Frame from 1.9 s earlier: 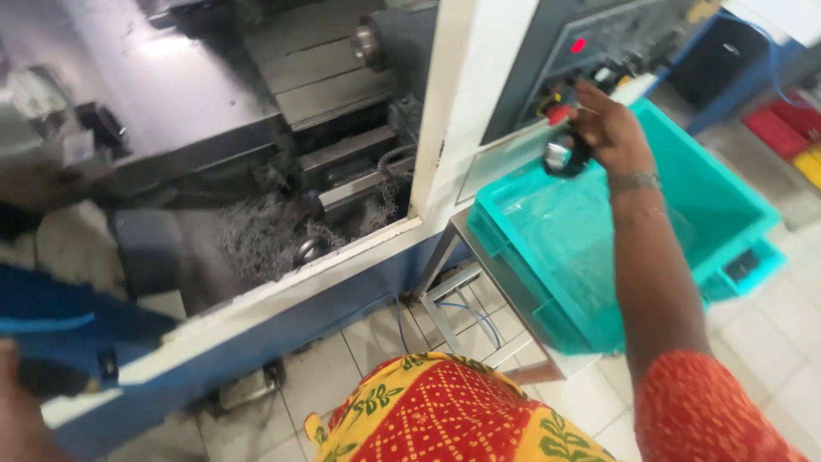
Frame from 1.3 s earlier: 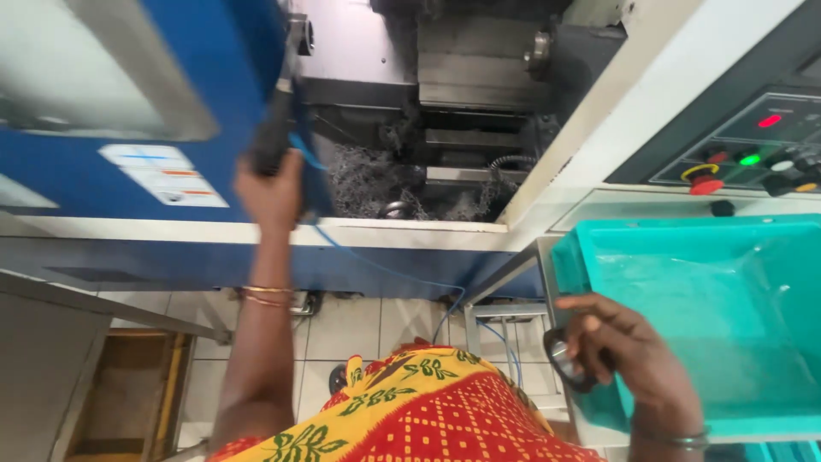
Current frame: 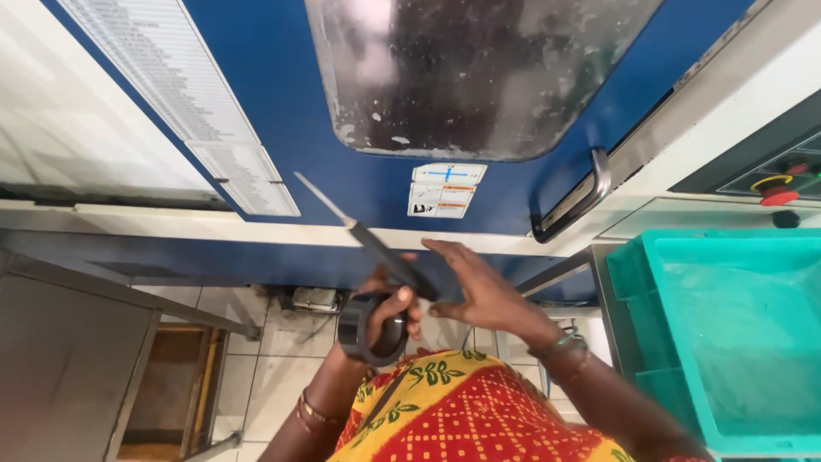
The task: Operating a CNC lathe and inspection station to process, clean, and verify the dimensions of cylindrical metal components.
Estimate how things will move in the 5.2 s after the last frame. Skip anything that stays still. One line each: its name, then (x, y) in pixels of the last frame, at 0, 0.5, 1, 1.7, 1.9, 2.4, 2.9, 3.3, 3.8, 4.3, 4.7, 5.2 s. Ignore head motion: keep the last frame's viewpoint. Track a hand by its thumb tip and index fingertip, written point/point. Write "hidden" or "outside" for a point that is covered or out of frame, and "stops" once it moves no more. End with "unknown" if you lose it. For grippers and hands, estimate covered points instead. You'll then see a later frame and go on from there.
black metal ring: (372, 329) (360, 259) (381, 239) (368, 263) (365, 249) (361, 241) (355, 243) (345, 242) (350, 238) (353, 242) (366, 248) (396, 245)
black air blow gun: (389, 258) (519, 294) (515, 306) (543, 276) (527, 285) (508, 292) (505, 284) (494, 301) (480, 313) (473, 317) (502, 326) (544, 341)
left hand: (404, 285)/(402, 257) (376, 224)/(387, 221) (386, 205)/(391, 214) (409, 249)/(416, 207) (397, 230)/(405, 196) (392, 209)/(395, 191) (379, 208)/(385, 192) (368, 206)/(379, 193) (356, 210)/(368, 204) (355, 230)/(359, 214) (386, 258)/(370, 231) (396, 229)/(400, 222)
right hand: (429, 308)/(419, 250) (530, 320)/(522, 292) (524, 338)/(533, 303) (561, 309)/(560, 312) (540, 319)/(539, 315) (515, 328)/(509, 295) (513, 318)/(512, 297) (506, 334)/(500, 304) (487, 344)/(486, 316) (483, 342)/(484, 310) (509, 354)/(506, 325) (554, 371)/(549, 362)

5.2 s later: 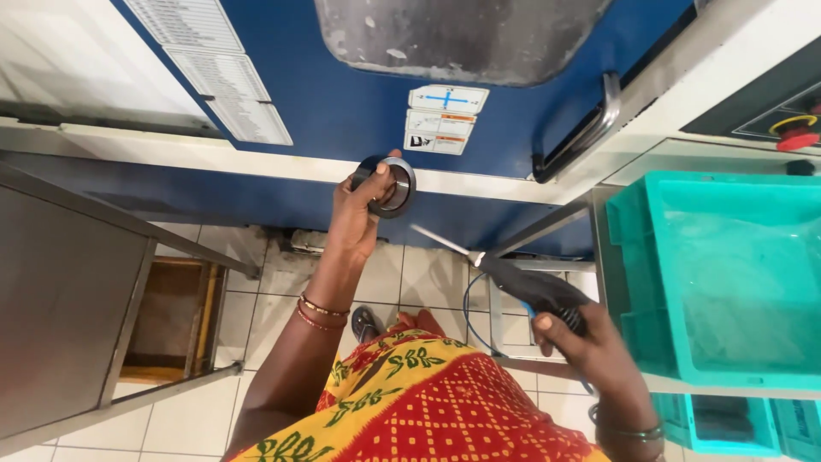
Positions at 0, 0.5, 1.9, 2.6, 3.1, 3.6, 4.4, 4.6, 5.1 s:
black metal ring: (386, 186) (371, 194) (418, 303) (425, 337) (316, 446) outside outside outside outside
black air blow gun: (530, 287) (528, 287) (581, 156) (581, 156) hidden hidden hidden hidden hidden
empty teal plastic crate: (731, 280) (731, 280) outside (763, 318) (500, 222) outside (36, 444) (112, 357) (167, 298)
left hand: (385, 168)/(392, 163) (386, 185)/(379, 163) (438, 315)/(431, 284) (447, 350)/(434, 315) (340, 459)/(322, 415) outside outside outside outside
right hand: (538, 318)/(534, 310) (535, 313)/(527, 297) (805, 351)/outside (791, 407)/(804, 401) (566, 287)/(567, 265) (184, 414)/(177, 396) (113, 400)/(126, 389) (172, 340)/(186, 331) (215, 275)/(222, 268)

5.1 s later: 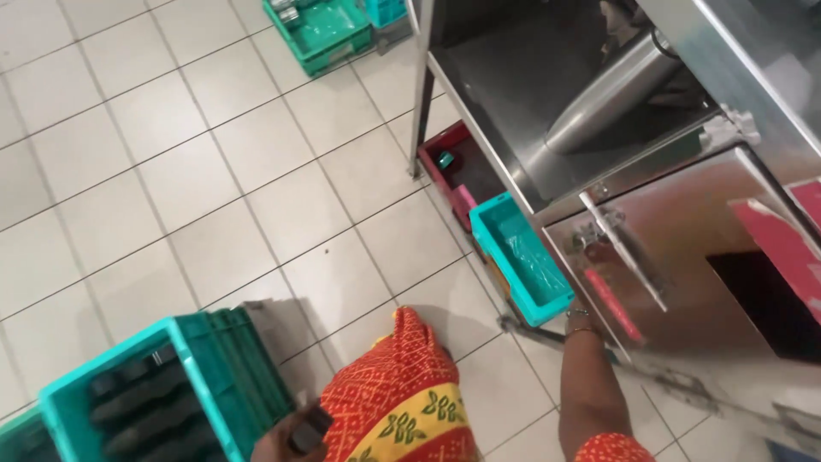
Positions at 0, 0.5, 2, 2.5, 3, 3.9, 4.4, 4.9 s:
black metal ring: (309, 430) (322, 377) outside outside outside outside outside outside
empty teal plastic crate: (523, 259) (516, 257) (474, 224) stops
left hand: (319, 435)/(310, 396) (339, 369)/(329, 349) outside outside outside outside outside outside
right hand: (560, 267)/(569, 265) (524, 265)/(526, 268) (526, 0)/outside outside outside outside outside outside

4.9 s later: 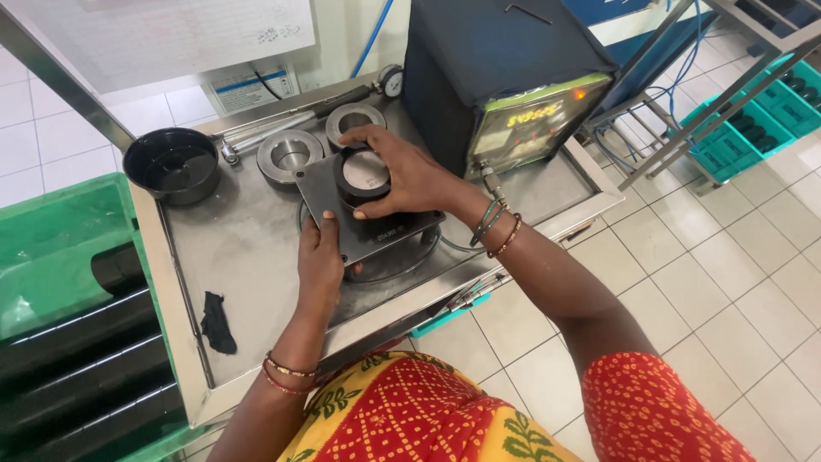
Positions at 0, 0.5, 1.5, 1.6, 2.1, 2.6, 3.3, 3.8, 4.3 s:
black metal ring: (363, 175) (357, 171) (126, 214) (140, 220) (171, 236) (81, 279) hidden hidden hidden
small black rag: (217, 322) (217, 322) (263, 259) (247, 215) (217, 132) hidden hidden hidden hidden
left hand: (327, 211)/(341, 213) (322, 216)/(333, 211) (153, 202)/(132, 214) (165, 205)/(143, 219) (180, 220)/(164, 241) (189, 320)/(185, 314) (683, 390)/(673, 348) outside outside
right hand: (358, 218)/(343, 139) (355, 213)/(340, 134) (275, 239)/(268, 232) (268, 207)/(266, 200) (232, 115)/(244, 113) (441, 355)/(438, 343) (752, 366)/(747, 376) (792, 459)/outside unknown

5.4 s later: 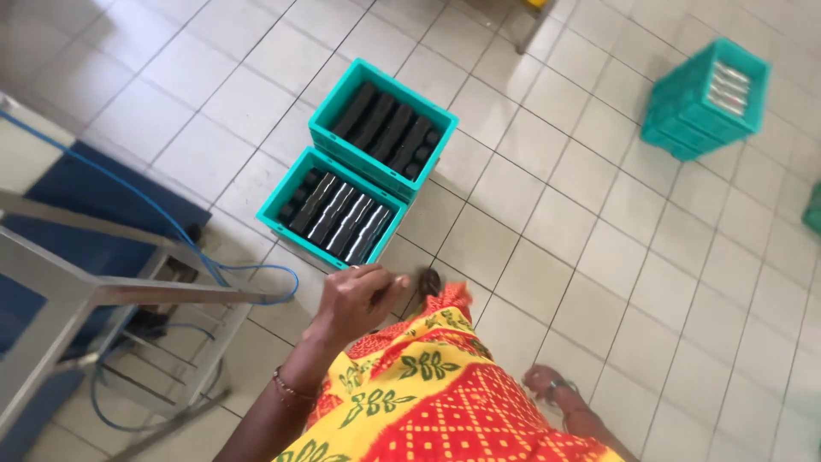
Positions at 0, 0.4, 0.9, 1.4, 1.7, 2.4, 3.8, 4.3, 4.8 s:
teal crate of black rings: (382, 128) (382, 128) (382, 128) (394, 285) (391, 289) (397, 294) (400, 189) (331, 149) (308, 156)
left hand: (409, 277)/(380, 294) (405, 226)/(388, 249) (358, 235)/(347, 256) (337, 251)/(317, 252) (348, 250)/(331, 254) (352, 252)/(335, 257) (342, 273)/(333, 282) (159, 246)/(199, 225) (150, 293)/(179, 267)
right hand: (523, 376)/(526, 376) (493, 246)/(495, 245) (460, 260)/(461, 264) (458, 319)/(460, 327) (463, 340)/(463, 345) (480, 334)/(478, 338) unknown

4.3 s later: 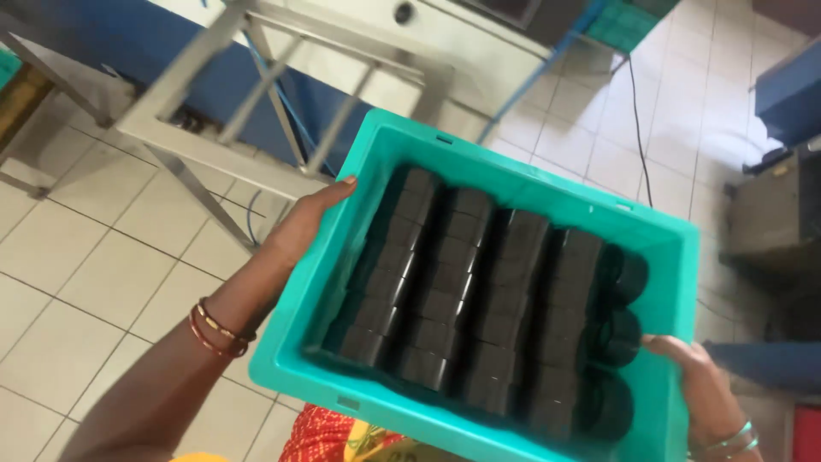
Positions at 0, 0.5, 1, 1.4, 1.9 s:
teal crate of black rings: (481, 302) (464, 276) (446, 179) (473, 195) (469, 219)
left hand: (355, 178)/(379, 202) (319, 178)/(344, 194) (303, 76)/(328, 84) (330, 102)/(343, 125) (346, 102)/(351, 133)
right hand: (666, 340)/(653, 341) (652, 291)/(636, 294) (596, 189)/(585, 191) (640, 225)/(623, 219) (629, 296)/(628, 271)

